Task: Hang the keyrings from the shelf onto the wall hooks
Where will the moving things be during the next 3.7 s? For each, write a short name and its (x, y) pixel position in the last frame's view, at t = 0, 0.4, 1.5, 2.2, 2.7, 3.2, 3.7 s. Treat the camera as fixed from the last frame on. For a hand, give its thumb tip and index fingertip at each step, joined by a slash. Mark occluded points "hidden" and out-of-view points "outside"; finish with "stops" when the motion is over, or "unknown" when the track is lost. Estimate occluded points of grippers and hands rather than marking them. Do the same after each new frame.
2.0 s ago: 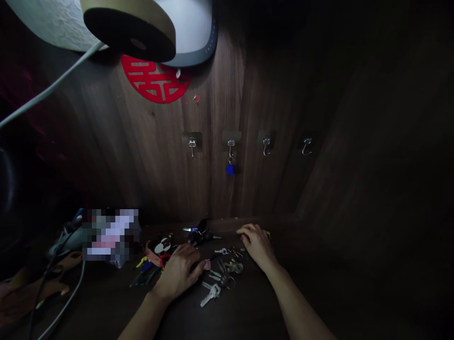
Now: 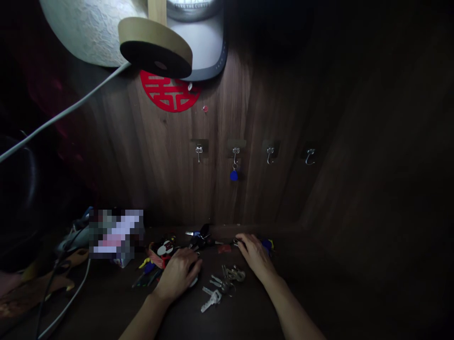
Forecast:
small keyring with pinkish-red tag: (230, 246) (231, 244) (239, 185) (235, 190) stops
right hand: (241, 243)/(234, 240) (242, 237)/(241, 240) (240, 160)/(243, 165) (238, 198)/(239, 196) (252, 234)/(248, 235) (274, 247)/(265, 245) (268, 246)/(259, 239)

